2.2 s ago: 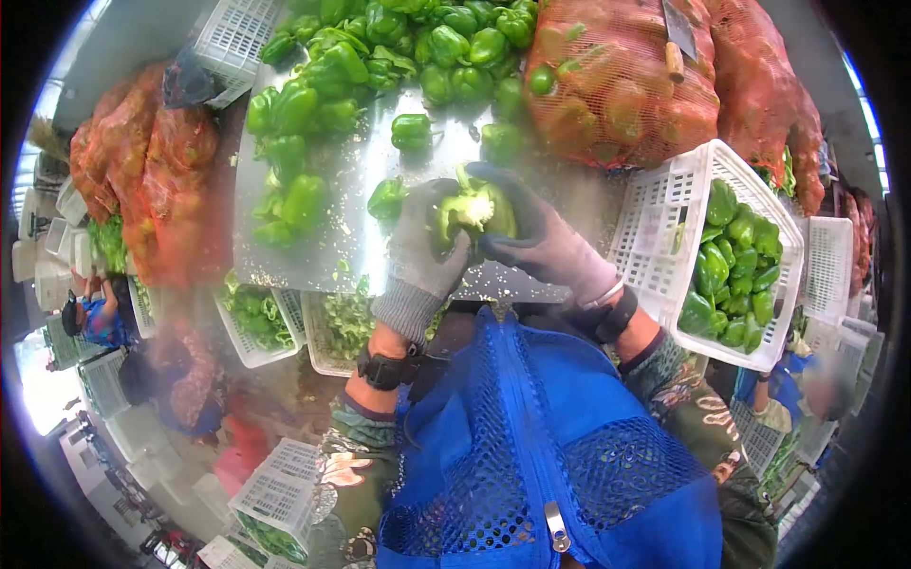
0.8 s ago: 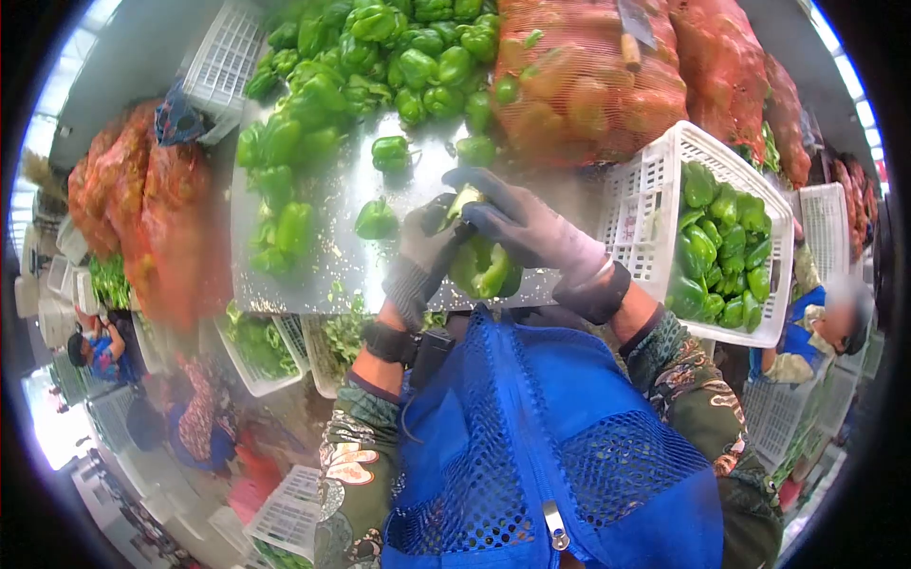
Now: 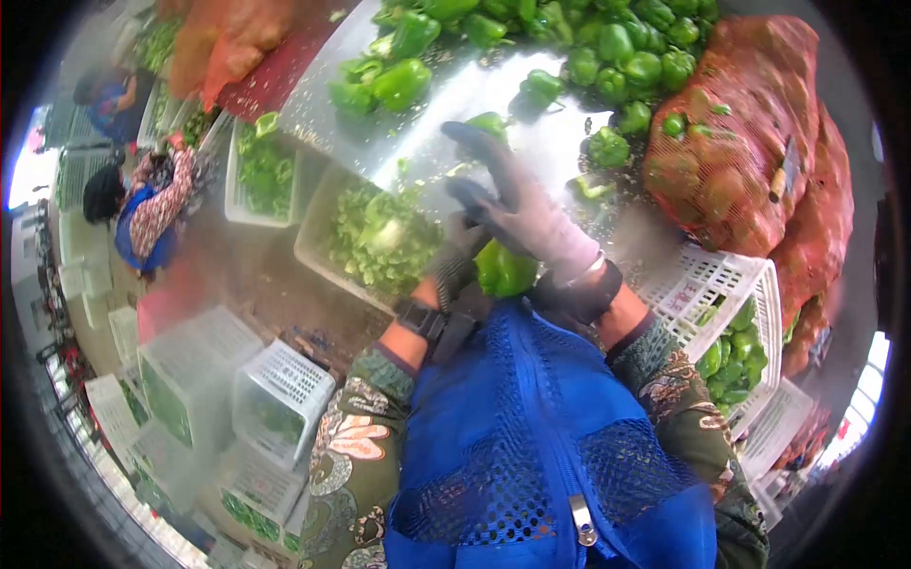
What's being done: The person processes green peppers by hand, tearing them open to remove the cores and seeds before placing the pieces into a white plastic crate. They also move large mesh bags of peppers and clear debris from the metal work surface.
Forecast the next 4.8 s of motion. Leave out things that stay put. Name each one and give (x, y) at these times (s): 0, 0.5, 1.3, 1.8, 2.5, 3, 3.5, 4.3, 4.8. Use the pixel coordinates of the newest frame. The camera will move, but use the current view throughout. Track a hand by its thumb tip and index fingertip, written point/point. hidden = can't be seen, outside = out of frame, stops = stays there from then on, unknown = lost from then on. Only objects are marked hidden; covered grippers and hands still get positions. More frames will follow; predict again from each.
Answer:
green bell pepper: (504, 267) (721, 262) (734, 328) hidden hidden hidden hidden hidden hidden
green bell pepper: (608, 148) (608, 148) (608, 148) (619, 150) (697, 222) (668, 249) (660, 217) (774, 317) (739, 291)
left hand: (492, 216)/(499, 212) (633, 167)/(633, 150) (553, 212)/(544, 214) (614, 168)/(622, 127) (680, 201)/(658, 204) (687, 231)/(698, 212) (675, 205)/(679, 187) (788, 309)/(785, 280) (742, 296)/(750, 261)
right hand: (456, 196)/(461, 126) (691, 275)/(747, 231) (738, 325)/(756, 320) (738, 331)/(754, 324) (704, 228)/(696, 196) (675, 235)/(661, 223) (671, 219)/(685, 208) (753, 335)/(772, 320) (736, 298)/(725, 278)

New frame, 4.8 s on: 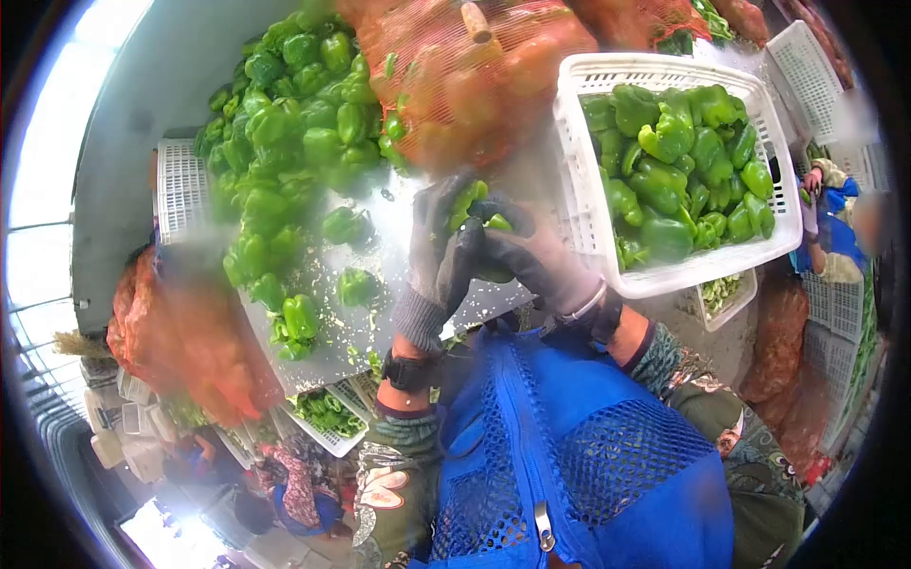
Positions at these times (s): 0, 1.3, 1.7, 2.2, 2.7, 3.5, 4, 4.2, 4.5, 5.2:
green bell pepper: (477, 216) (585, 228) (488, 243) (413, 269) (395, 266) (459, 277) (441, 274) (446, 275) (472, 275) (662, 183)
left hand: (475, 224)/(460, 176) (558, 202)/(570, 156) (484, 277)/(458, 228) (438, 303)/(390, 267) (399, 296)/(368, 248) (448, 265)/(434, 240) (424, 299)/(398, 262) (445, 280)/(422, 247) (335, 320)/(331, 300) (386, 399)/(363, 389)
right hand: (473, 235)/(463, 223) (575, 214)/(561, 194) (489, 195)/(453, 195) (403, 264)/(396, 243) (381, 235)/(369, 224) (440, 239)/(425, 232) (438, 212)/(386, 245) (426, 247)/(400, 236) (480, 215)/(421, 232) (640, 210)/(648, 165)

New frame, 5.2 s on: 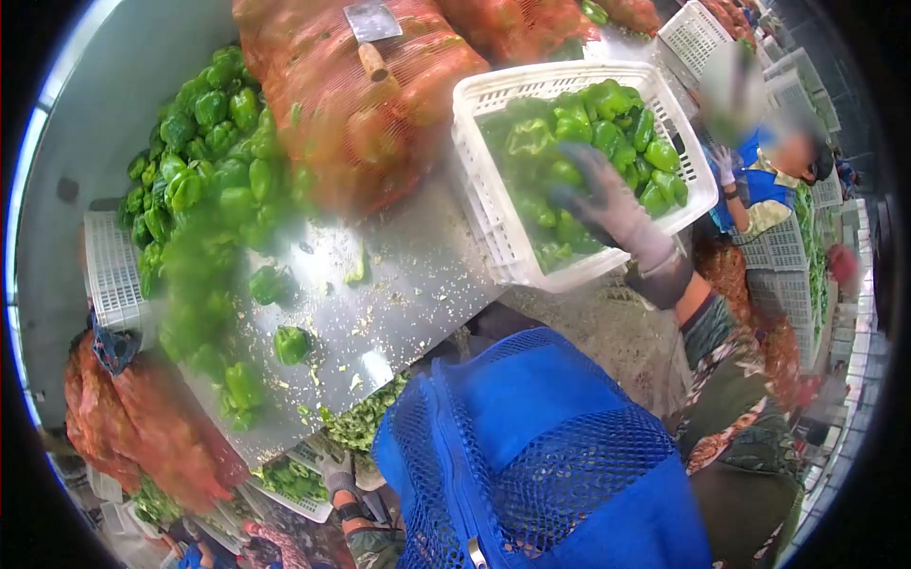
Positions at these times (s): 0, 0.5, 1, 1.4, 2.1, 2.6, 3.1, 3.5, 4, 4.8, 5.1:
green bell pepper: (564, 176) (517, 141) hidden hidden hidden hidden hidden hidden hidden hidden hidden
green bell pepper: (290, 344) (290, 344) (290, 344) (290, 344) (320, 313) (411, 276) (257, 251) (354, 334) (443, 328) (325, 346) (404, 255)
torn green pepper half: hidden hidden hidden hidden hidden hidden (455, 203) (424, 216) (448, 229) (626, 186) hidden
left hand: (349, 451)/(324, 446) (353, 392)/(340, 381) (373, 432)/(368, 431) (381, 431)/(373, 433) (330, 325)/(305, 305) (427, 294)/(386, 233) (232, 253)/(249, 220) (314, 319)/(351, 283) (447, 271)/(447, 246) (301, 320)/(310, 314) (403, 240)/(381, 217)
right hand: (547, 205)/(547, 163) (522, 136)/(522, 108) (512, 145)/(502, 128) (478, 159)/(479, 141) (383, 285)/(374, 279) (422, 244)/(401, 228) (486, 164)/(438, 167) (464, 172)/(410, 173) (455, 237)/(429, 221) (622, 193)/(627, 166) (556, 179)/(536, 156)

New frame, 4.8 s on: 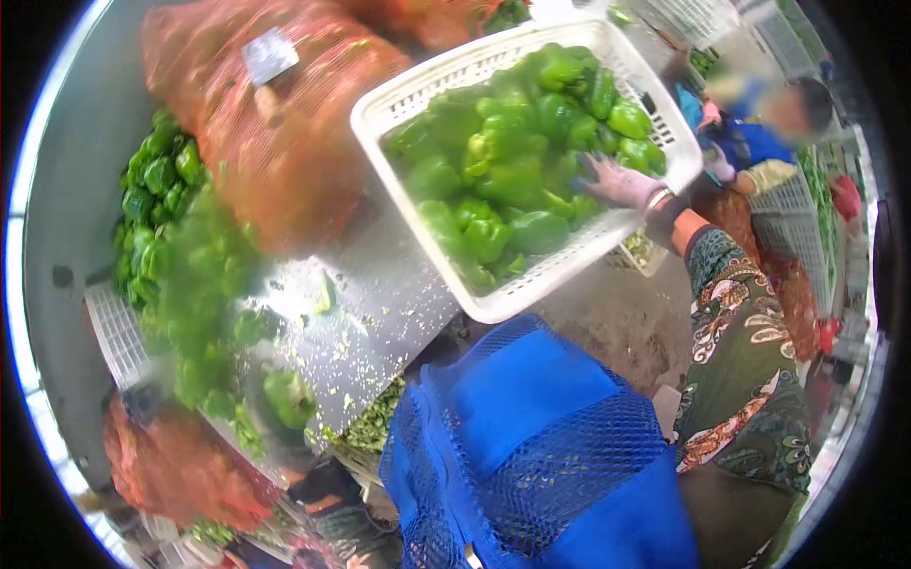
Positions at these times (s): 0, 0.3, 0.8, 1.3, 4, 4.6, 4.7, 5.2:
green bell pepper: (289, 397) (315, 326) (259, 360) (277, 391) (587, 112) hidden hidden hidden
left hand: (262, 380)/(270, 371) (305, 317)/(285, 294) (268, 379)/(232, 354) (284, 408)/(250, 387) (268, 411)/(272, 408) (421, 495)/(417, 496) (410, 482)/(402, 483) (323, 309)/(309, 298)
right hand: (575, 181)/(581, 144) (437, 228)/(420, 196) (254, 370)/(242, 345) (266, 417)/(245, 381) (569, 135)/(585, 91) (570, 107)/(573, 78) (513, 102)/(504, 77) (341, 315)/(340, 297)

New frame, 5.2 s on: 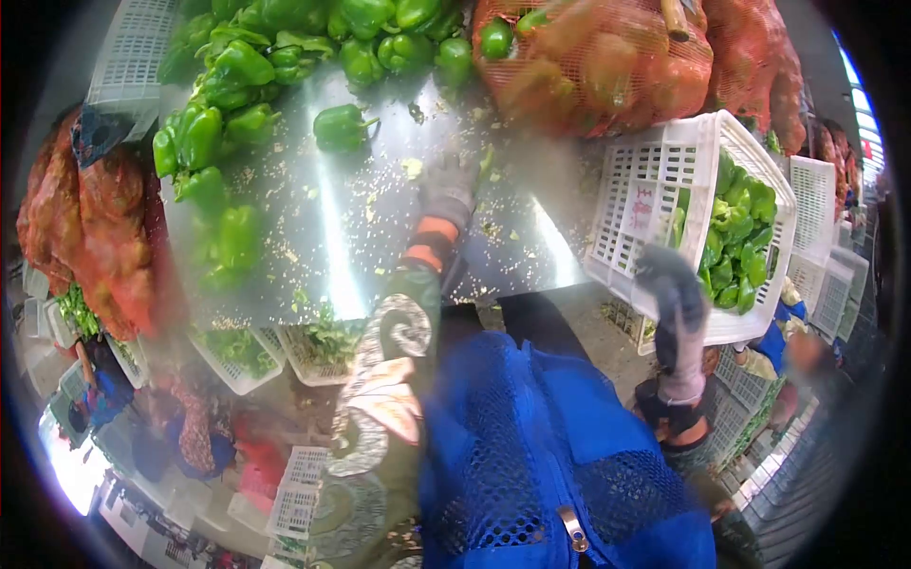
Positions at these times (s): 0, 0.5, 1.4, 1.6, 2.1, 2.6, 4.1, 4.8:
green bell pepper: (454, 60) (454, 60) (498, 206) (522, 245) (575, 213) (591, 217) (701, 298) (653, 304)
torn green pepper half: hidden hidden hidden hidden hidden hidden (699, 231) (692, 280)
left hand: (474, 188)/(465, 163) (553, 149)/(540, 99) (527, 228)/(492, 188) (599, 331)/(607, 253) (690, 266)/(682, 221) (698, 267)/(689, 223) (724, 223)/(704, 173) (693, 290)/(695, 259)
right hand: (668, 275)/(659, 250) (768, 262)/(764, 237) (568, 223)/(538, 178) (645, 275)/(577, 246) (668, 254)/(635, 236) (697, 241)/(659, 260) (745, 312)/(736, 288) (643, 261)/(637, 231)

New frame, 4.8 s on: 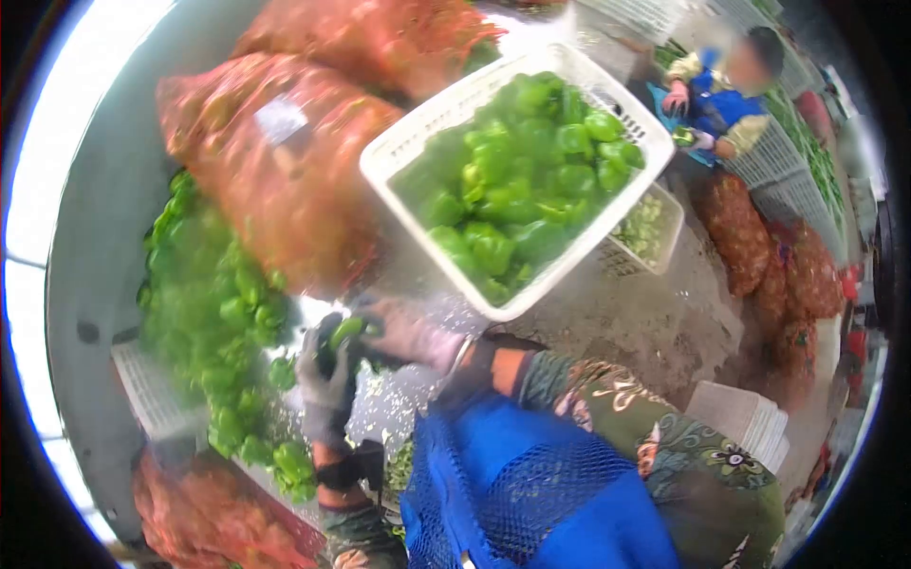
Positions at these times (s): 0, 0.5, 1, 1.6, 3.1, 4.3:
green bell pepper: (408, 339) (413, 352) (413, 352) (413, 352) (383, 270) (362, 306)
torn green pepper half: (346, 333) (418, 148) (429, 168) hidden hidden hidden
left hand: (343, 340)/(340, 320) (416, 157)/(407, 132) (428, 203)/(434, 174) (379, 204)/(369, 173) (397, 290)/(394, 269) (350, 324)/(339, 312)
right hand: (354, 337)/(351, 320) (372, 334)/(361, 338) (422, 338)/(410, 338) (419, 316)/(401, 314) (414, 274)/(397, 255) (325, 284)/(307, 307)

